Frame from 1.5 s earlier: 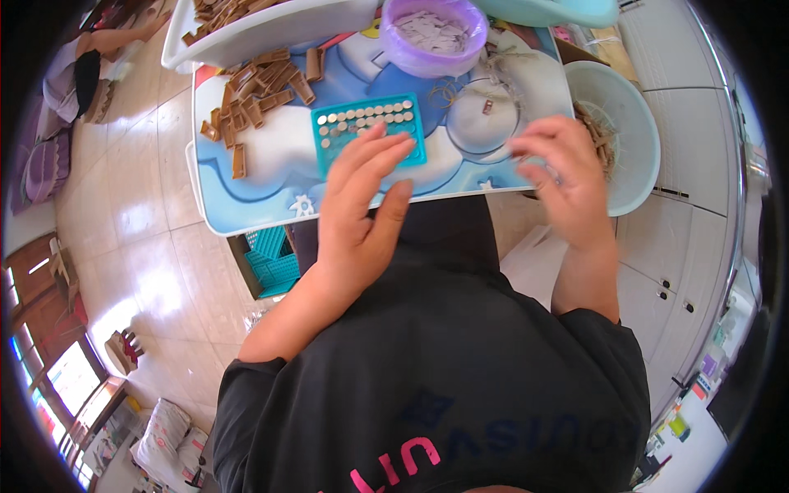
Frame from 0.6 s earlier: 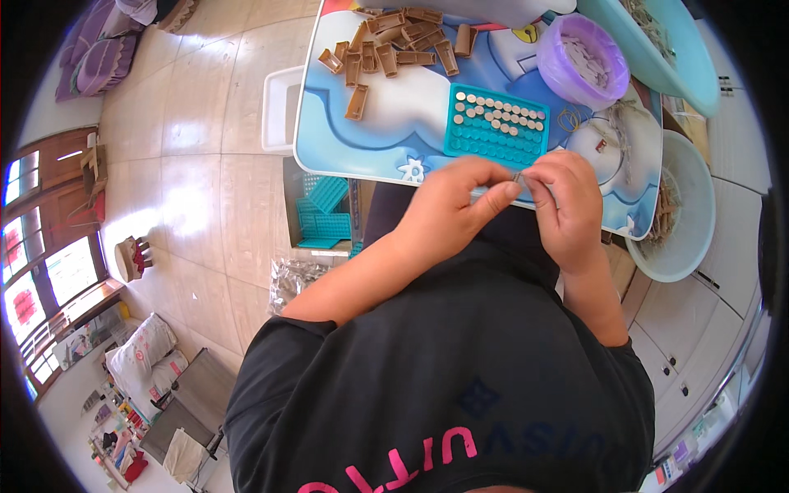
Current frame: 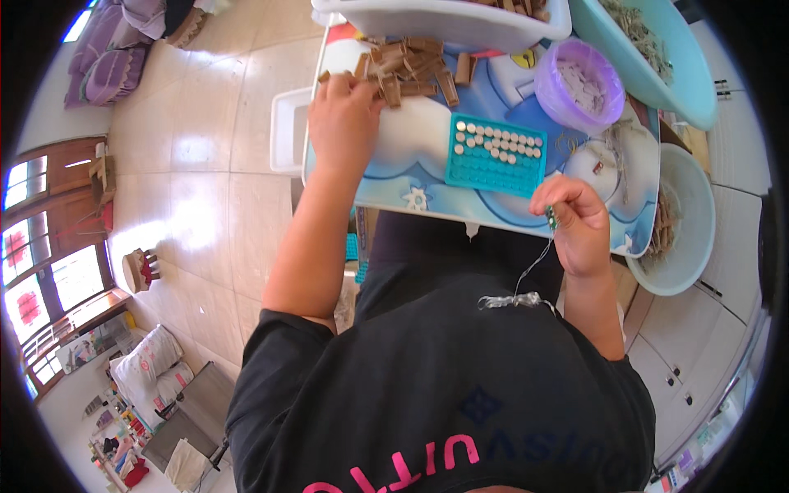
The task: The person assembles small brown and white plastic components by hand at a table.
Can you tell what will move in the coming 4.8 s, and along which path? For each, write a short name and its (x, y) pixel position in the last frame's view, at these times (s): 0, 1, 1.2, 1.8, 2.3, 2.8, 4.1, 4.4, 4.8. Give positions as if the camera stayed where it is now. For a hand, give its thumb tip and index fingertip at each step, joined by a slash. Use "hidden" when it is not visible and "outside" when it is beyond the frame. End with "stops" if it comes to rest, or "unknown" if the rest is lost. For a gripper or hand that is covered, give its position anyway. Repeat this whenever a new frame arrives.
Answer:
LED wire string with small circuit board: (524, 286) (506, 283) (498, 294) (452, 287) (456, 258) (466, 251) (504, 268) (501, 268) (486, 249)
brown plastic half shell: hidden hidden (478, 194) (486, 194) (494, 209) (487, 202) (465, 176) (469, 179) (476, 186)
left hand: (375, 101)/(372, 95) (380, 116)/(381, 103) (461, 174)/(468, 170) (480, 181)/(486, 158) (484, 187)/(503, 173) (481, 183)/(495, 172) (458, 165)/(460, 140) (458, 165)/(467, 143) (466, 170)/(475, 152)
right hand: (558, 207)/(553, 206) (515, 197)/(513, 195) (502, 206)/(500, 204) (495, 207)/(495, 200) (506, 195)/(510, 188) (500, 189)/(510, 172) (496, 206)/(505, 192) (484, 214)/(483, 202) (483, 218)/(486, 199)

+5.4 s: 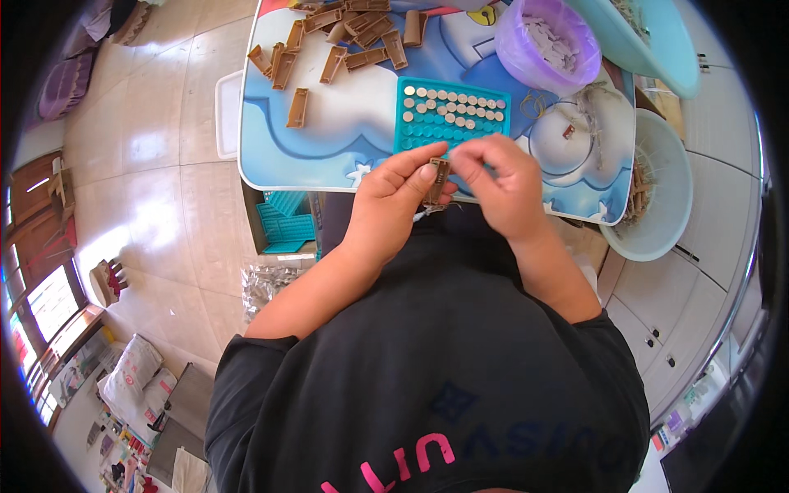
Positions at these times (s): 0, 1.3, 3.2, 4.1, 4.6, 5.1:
brown plastic half shell: (435, 181) (424, 161) (457, 138) (427, 169) stops
silver button cell battery: hidden (464, 122) (457, 136) hidden hidden hidden
silver button cell battery: hidden hidden (483, 118) (430, 148) hidden hidden
silver button cell battery: hidden hidden hidden hidden (493, 138) (461, 151)
left hand: (431, 165)/(443, 146) (411, 144)/(424, 135) (451, 145)/(450, 128) (424, 148)/(430, 139) (420, 151)/(433, 142) (420, 154)/(430, 142)
right hand: (457, 162)/(460, 156) (473, 128)/(476, 121) (490, 121)/(477, 125) (451, 166)/(443, 152) (504, 130)/(483, 106) (474, 146)/(472, 126)

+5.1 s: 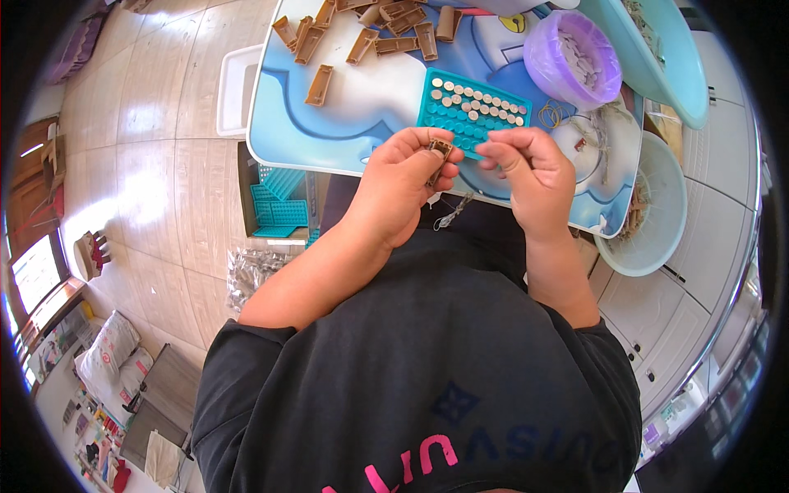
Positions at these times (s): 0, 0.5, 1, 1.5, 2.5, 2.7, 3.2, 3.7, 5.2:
LED wire string with small circuit board: (451, 213) (444, 218) (434, 216) (432, 221) (422, 209) (445, 216) (476, 230) (467, 230) hidden
brown plastic half shell: (438, 161) (444, 154) (433, 152) (429, 145) (410, 165) (440, 164) (478, 173) (474, 178) (512, 180)
brown plastic half shell cover: (319, 85) (319, 85) (319, 85) (319, 85) (408, 48) (543, 135) (547, 165) (492, 180) (515, 176)
silver button cell battery: (481, 149) (450, 151) (438, 153) hidden hidden hidden hidden hidden hidden
left hand: (439, 147)/(450, 136) (452, 151)/(456, 141) (440, 150)/(445, 139) (431, 137)/(443, 133) (407, 134)/(419, 131) (443, 137)/(454, 133) (487, 148)/(493, 144) (475, 141)/(499, 146) (493, 185)/(492, 169)
right hand: (495, 146)/(495, 126) (455, 154)/(469, 151) (447, 159)/(457, 154) (445, 139)/(452, 139) (415, 70)/(414, 34) (538, 144)/(548, 115) (541, 184)/(561, 144) (482, 207)/(514, 142) (530, 185)/(530, 160)

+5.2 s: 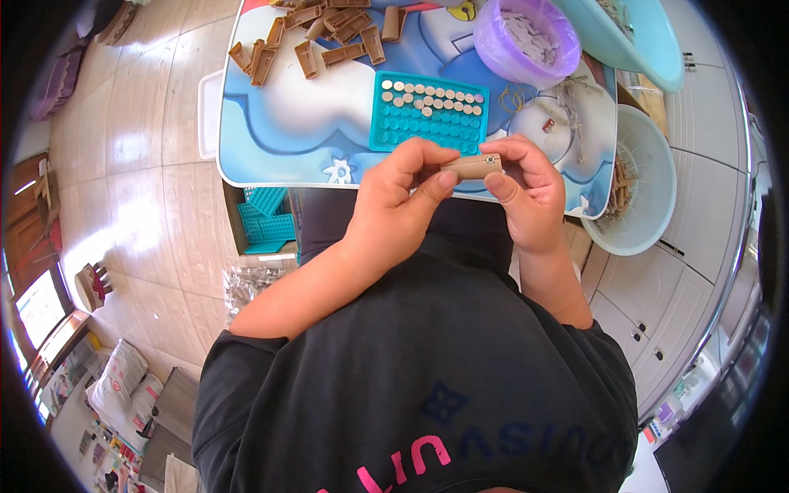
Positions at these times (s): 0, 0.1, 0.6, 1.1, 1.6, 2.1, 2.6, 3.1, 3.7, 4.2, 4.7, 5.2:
LED wire string with small circuit board: hidden hidden (435, 235) (406, 230) (406, 231) (405, 238) (406, 236) (408, 234) (405, 225) (402, 215) (406, 217) (418, 210)
brown plastic half shell: (472, 171) (469, 171) (448, 168) (443, 174) (437, 172) (435, 174) (436, 169) (431, 169) (429, 169) (441, 157) stops
brown plastic half shell cover: (472, 166) (470, 166) (453, 168) (447, 174) (439, 173) (437, 175) (439, 171) (434, 171) (431, 170) (444, 159) stops
small white plastic tab: hidden hidden hidden hidden (536, 36) (557, 37) (515, 84) (458, 150) (448, 160) (454, 165) stops
left hand: (453, 179)/(452, 163) (451, 176)/(449, 168) (441, 147)/(463, 159) (442, 151)/(460, 152) (434, 147)/(454, 150) (430, 150)/(451, 148) (425, 147)/(451, 149) (421, 142)/(446, 144) (420, 141)/(444, 141) (435, 149)/(447, 146) (435, 149)/(444, 152) (443, 155)/(452, 152)
right hand: (489, 174)/(488, 149) (485, 172)/(482, 148) (471, 152)/(467, 151) (521, 29)/(519, 20) (540, 35)/(540, 34) (567, 35)/(562, 22) (529, 77)/(524, 57) (475, 155)/(475, 147) (464, 170)/(473, 163) stops

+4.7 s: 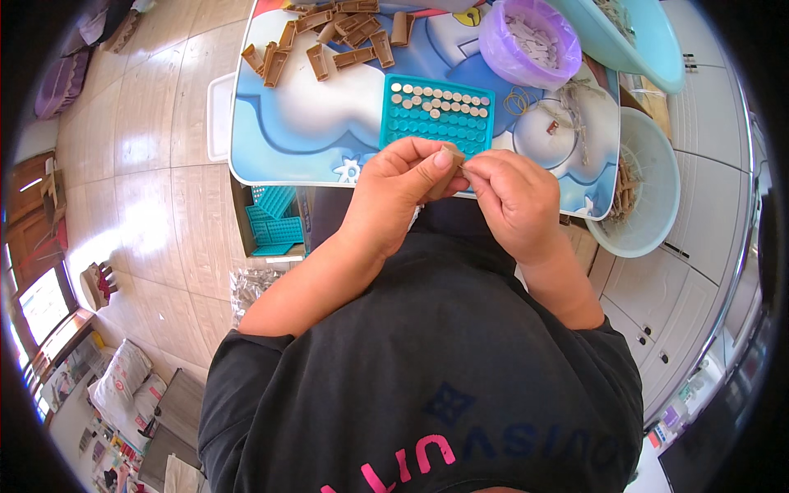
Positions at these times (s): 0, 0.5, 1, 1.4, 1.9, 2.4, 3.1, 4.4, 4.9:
brown plastic half shell: (449, 160) (450, 157) (464, 179) (663, 184) hidden hidden hidden hidden hidden
brown plastic half shell cover: (451, 161) (451, 158) (464, 179) (663, 184) hidden hidden hidden hidden hidden
brown plastic half shell: (354, 57) (354, 57) (354, 57) (359, 54) (406, 199) (472, 210) hidden hidden (484, 164)
LED wire string with small circuit board: (574, 127) (574, 127) (574, 127) (574, 127) (574, 127) (579, 148) (475, 235) (478, 187) (473, 206)
small white plastic tab: (462, 169) (465, 170) (479, 193) hidden hidden hidden hidden hidden hidden
left hand: (444, 149)/(452, 153) (451, 154)/(460, 153) (469, 182)/(465, 166) (343, 65)/(347, 42) (384, 188)/(394, 184) (499, 176)/(514, 179) (470, 134)/(487, 153) (485, 195)/(496, 184) (488, 176)/(494, 182)
right hand: (470, 177)/(476, 166) (472, 176)/(477, 165) (479, 171)/(471, 165) (670, 199)/(661, 188) (586, 154)/(597, 146) (573, 169)/(584, 166) (495, 245)/(503, 233) (498, 175)/(501, 164) (499, 172)/(505, 160)

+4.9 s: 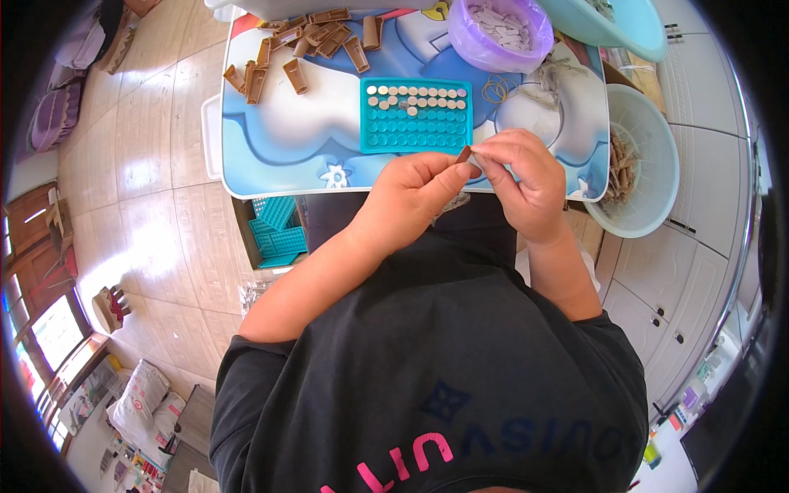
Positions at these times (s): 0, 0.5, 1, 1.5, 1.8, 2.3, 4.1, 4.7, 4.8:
brown plastic half shell: (464, 157) (402, 176) (429, 147) (444, 170) (447, 170) (441, 178) (401, 173) (383, 157) (382, 156)
LED wire string with small circuit board: (456, 200) (452, 229) (417, 248) (415, 223) (418, 228) (410, 229) (407, 219) (387, 203) (386, 203)
silver button cell battery: (412, 111) (412, 111) (412, 111) (412, 111) (412, 111) (412, 111) (412, 111) (380, 145) (378, 146)
left hand: (468, 168)/(478, 174) (398, 135)/(417, 118) (417, 132)/(435, 124) (434, 151)/(449, 135) (432, 146)/(446, 135) (432, 149)/(439, 144) (391, 153)/(390, 143) (371, 145)/(380, 132) (372, 144)/(378, 132)
right hand: (480, 163)/(483, 150) (483, 164)/(485, 162) (442, 188)/(441, 182) (457, 157)/(461, 146) (456, 153)/(461, 143) (450, 156)/(454, 149) (424, 152)/(422, 140) (395, 151)/(398, 139) (393, 152)/(395, 143)

